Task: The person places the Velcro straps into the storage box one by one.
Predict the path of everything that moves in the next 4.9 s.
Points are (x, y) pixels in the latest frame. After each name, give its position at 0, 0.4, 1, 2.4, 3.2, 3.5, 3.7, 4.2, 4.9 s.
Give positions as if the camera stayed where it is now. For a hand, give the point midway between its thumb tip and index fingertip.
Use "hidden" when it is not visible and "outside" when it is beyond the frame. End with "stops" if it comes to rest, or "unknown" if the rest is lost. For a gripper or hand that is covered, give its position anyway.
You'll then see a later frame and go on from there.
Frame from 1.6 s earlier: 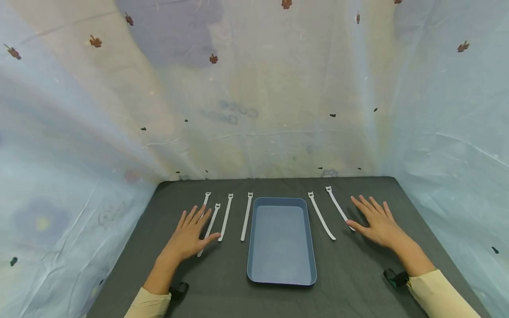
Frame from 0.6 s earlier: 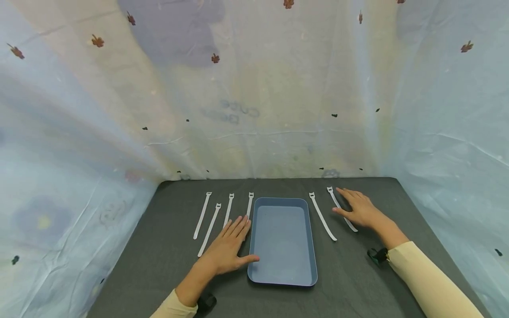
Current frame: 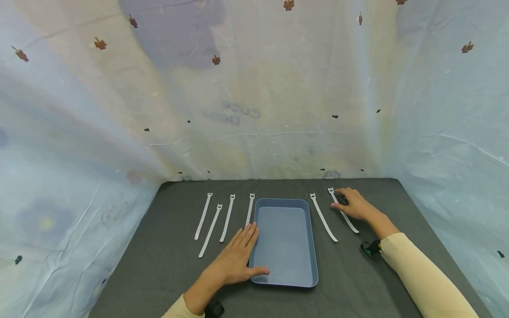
white Velcro strap: (343, 211) (342, 212) (343, 212) (330, 206) (307, 216) (301, 219) (296, 220) (285, 226) (275, 228)
right hand: (331, 199) (332, 199) (333, 201) (323, 190) (303, 199) (298, 202) (293, 203) (281, 209) (271, 211)

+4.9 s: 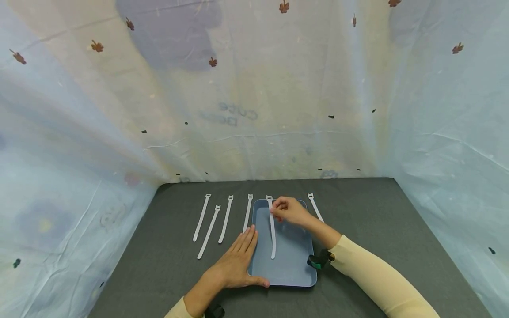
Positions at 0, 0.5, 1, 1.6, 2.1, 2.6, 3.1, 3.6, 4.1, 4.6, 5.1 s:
white Velcro strap: (273, 228) (267, 230) (262, 234) stops
right hand: (269, 211) (265, 216) (261, 222) (260, 222) (260, 222) (260, 222) (267, 218) (277, 211) (297, 196) (310, 195) (312, 198)

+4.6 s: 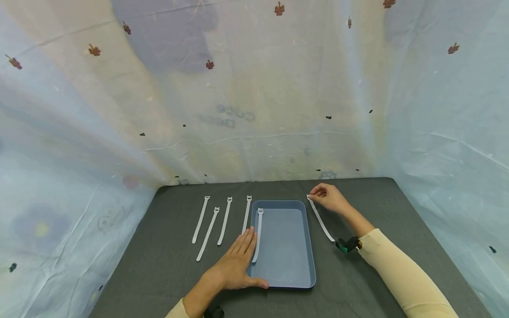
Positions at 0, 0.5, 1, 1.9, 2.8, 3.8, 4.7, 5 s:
white Velcro strap: (319, 219) (319, 219) (321, 218) (323, 219) (324, 217) (329, 213) (297, 227) (285, 231)
right hand: (308, 196) (311, 199) (310, 202) (310, 204) (309, 199) (308, 188) (288, 199) (280, 205)

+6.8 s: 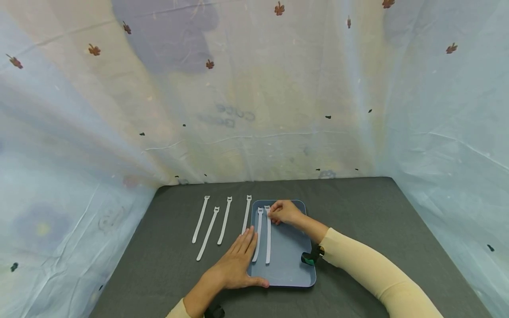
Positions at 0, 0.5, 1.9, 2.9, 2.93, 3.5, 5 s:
right hand: (266, 215) (266, 216) (267, 216) (275, 216) (276, 216) (290, 222) (295, 260)

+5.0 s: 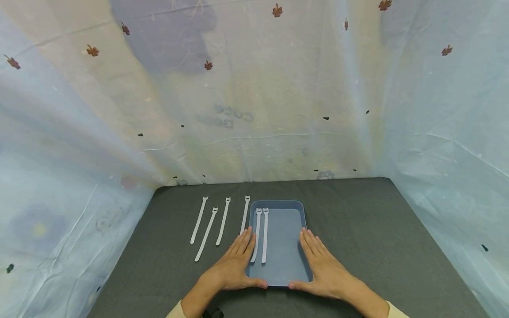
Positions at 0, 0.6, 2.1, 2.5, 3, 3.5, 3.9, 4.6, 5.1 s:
left hand: (257, 260) (244, 239) (198, 206) (198, 207) (198, 208) (198, 210) (197, 211) (197, 210) (201, 205)

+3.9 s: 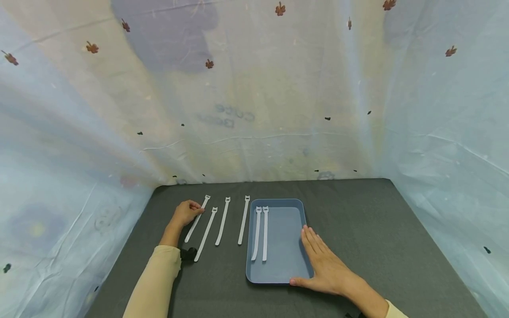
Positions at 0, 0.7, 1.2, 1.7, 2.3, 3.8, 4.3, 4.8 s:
white Velcro strap: (196, 220) (196, 219) (200, 215) (209, 210) (226, 210) (276, 225) (286, 231) (292, 232)
left hand: (197, 210) (197, 209) (201, 205) (209, 198) (225, 200) (272, 214) (282, 220) (287, 219)

